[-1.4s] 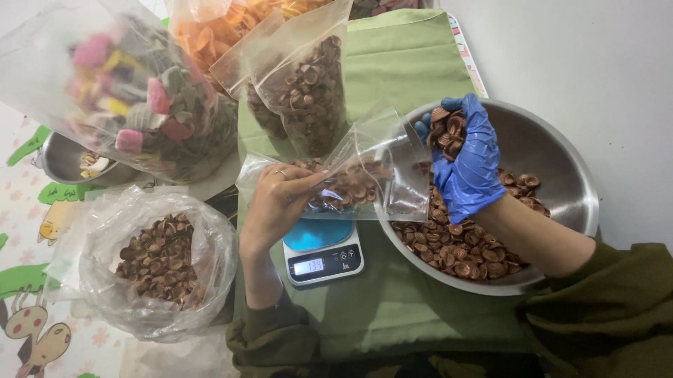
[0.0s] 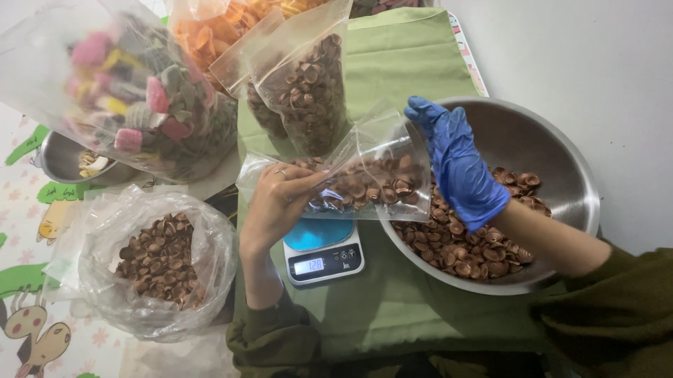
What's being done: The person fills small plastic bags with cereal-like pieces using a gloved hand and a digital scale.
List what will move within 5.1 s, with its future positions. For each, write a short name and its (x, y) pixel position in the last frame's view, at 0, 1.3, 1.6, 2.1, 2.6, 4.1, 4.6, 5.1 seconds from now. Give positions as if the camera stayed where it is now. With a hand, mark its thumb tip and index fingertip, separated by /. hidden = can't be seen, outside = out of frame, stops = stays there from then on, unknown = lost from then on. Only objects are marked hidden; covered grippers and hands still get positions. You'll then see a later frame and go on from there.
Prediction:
handful of brown cereal pieces: hidden hidden hidden hidden hidden (446, 143) (431, 142) (426, 139)
right hand: (458, 107)/(413, 97) (439, 253)/(424, 195) (435, 256)/(423, 194) (433, 263)/(416, 202) (441, 235)/(425, 210) (466, 108)/(436, 121) (450, 114)/(427, 126) (446, 113)/(427, 126)

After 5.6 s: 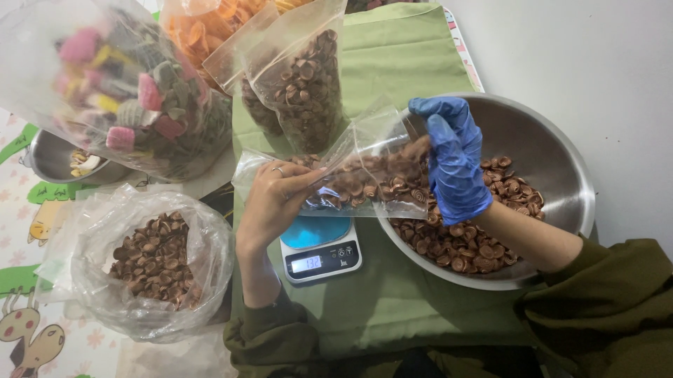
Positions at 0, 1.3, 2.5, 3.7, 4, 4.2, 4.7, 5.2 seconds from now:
clear zip bag of brown cereal: (336, 177) (343, 157) (345, 186) stops
handful of brown cereal pieces: hidden hidden hidden hidden (447, 189) (451, 174) (474, 126) (447, 132)
left hand: (321, 186)/(323, 176) (310, 180)/(310, 159) (321, 185)/(327, 177) stops
right hand: (442, 132)/(424, 108) (409, 111)/(381, 94) (415, 197)/(415, 156) (421, 205)/(417, 193) (428, 186)/(424, 173) (435, 156)/(439, 150) (503, 91)/(469, 103) (463, 103)/(447, 95)

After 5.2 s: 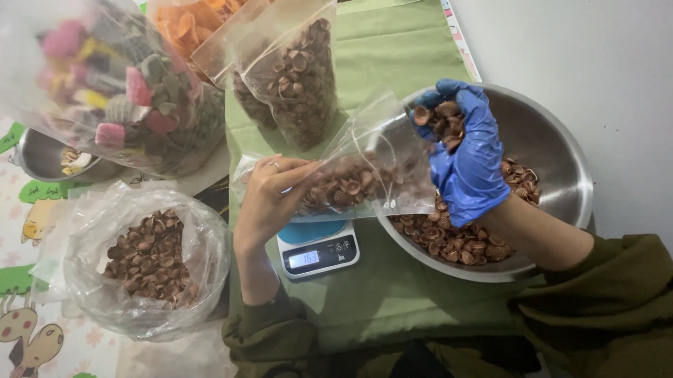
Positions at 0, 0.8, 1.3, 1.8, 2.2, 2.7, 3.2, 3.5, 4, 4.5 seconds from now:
handful of brown cereal pieces: hidden hidden hidden hidden hidden (434, 181) (461, 147) (456, 124) (434, 135) hidden
right hand: (457, 91)/(441, 83) (455, 120)/(450, 87) (478, 228)/(478, 235) (432, 189)/(432, 169) (421, 229)/(407, 182) (413, 174)/(413, 167) (479, 98)/(452, 127) (493, 84)/(452, 97) (486, 100)/(429, 121) (453, 95)/(444, 96)

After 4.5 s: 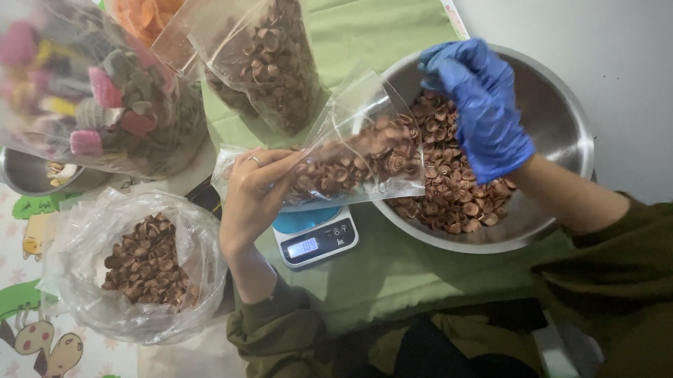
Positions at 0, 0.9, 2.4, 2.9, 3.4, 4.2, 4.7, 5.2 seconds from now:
clear zip bag of brown cereal: (329, 160) (329, 160) (332, 158) (334, 156) (332, 158) (330, 157) (316, 108) (298, 173)
handful of brown cereal pieces: hidden hidden (459, 115) (462, 88) (418, 93) hidden hidden hidden
left hand: (305, 167)/(307, 158) (304, 165)/(307, 155) (304, 166)/(307, 157) (302, 166)/(309, 158) (304, 167)/(309, 153) (305, 162)/(311, 154) (275, 155)/(273, 133) (263, 223)/(259, 186)
right hand: (435, 60)/(426, 61) (423, 170)/(420, 148) (458, 83)/(447, 94) (494, 38)/(458, 54) (437, 55)/(419, 53) (433, 93)/(413, 83) (388, 122)/(374, 104) (348, 173)/(340, 133)

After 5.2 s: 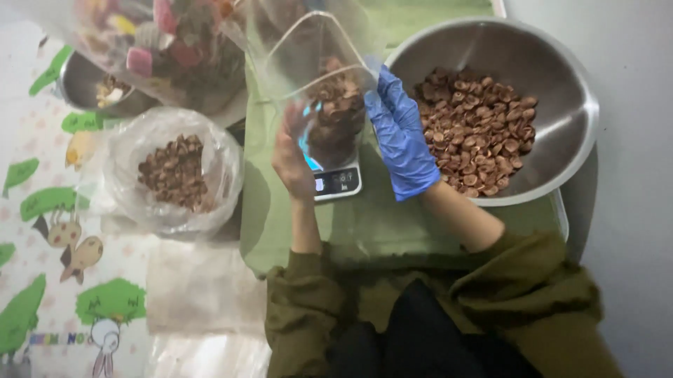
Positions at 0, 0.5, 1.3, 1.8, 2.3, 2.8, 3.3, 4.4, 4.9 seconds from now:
clear zip bag of brown cereal: (324, 94) (306, 89) (291, 105) (312, 97) (309, 86) (284, 101) (320, 124) (325, 110) (337, 120)
handful of brown cereal pieces: hidden hidden hidden hidden hidden hidden hidden (456, 85) (484, 42)
left hand: (285, 138)/(288, 108) (303, 112)/(301, 106) (332, 179)/(303, 143) (255, 193)/(245, 150) (255, 151)/(268, 137) (238, 146)/(260, 132) (253, 146)/(254, 155) (246, 111)/(272, 109) (260, 136)/(275, 123)
right hand: (367, 93)/(367, 59) (356, 107)/(351, 100) (346, 138)/(343, 125) (345, 129)/(337, 107) (336, 147)/(333, 123) (398, 135)/(393, 105) (429, 179)/(429, 112) (452, 67)/(437, 59) (532, 4)/(480, 13)

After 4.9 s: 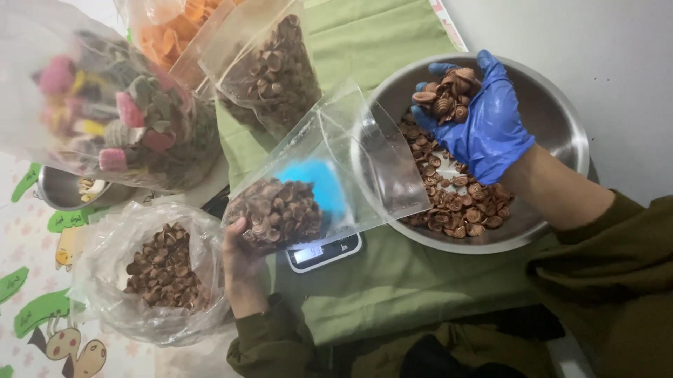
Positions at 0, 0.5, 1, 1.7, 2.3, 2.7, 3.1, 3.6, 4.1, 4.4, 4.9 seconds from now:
handful of brown cereal pieces: (448, 94) (422, 102) (405, 119) hidden hidden hidden hidden hidden hidden hidden hidden
handful of brown cereal pieces: hidden hidden hidden hidden hidden hidden (424, 177) (430, 151) (437, 112) (412, 102) (388, 108)
left hand: (245, 221)/(259, 200) (244, 218)/(262, 195) (245, 219)/(263, 193) (242, 217)/(260, 194) (229, 201)/(257, 204) (229, 199)/(258, 204) (229, 203)/(261, 202) (228, 201)/(258, 204) (241, 219)/(258, 195) stops
right hand: (486, 53)/(437, 70) (451, 52)/(417, 73) (417, 77)/(393, 83) (406, 131)/(393, 66) (422, 191)/(411, 146) (430, 230)/(412, 187) (415, 191)/(403, 167) (432, 105)/(412, 126) (449, 70)/(424, 85) (429, 58)/(406, 71) (395, 63)/(384, 60)

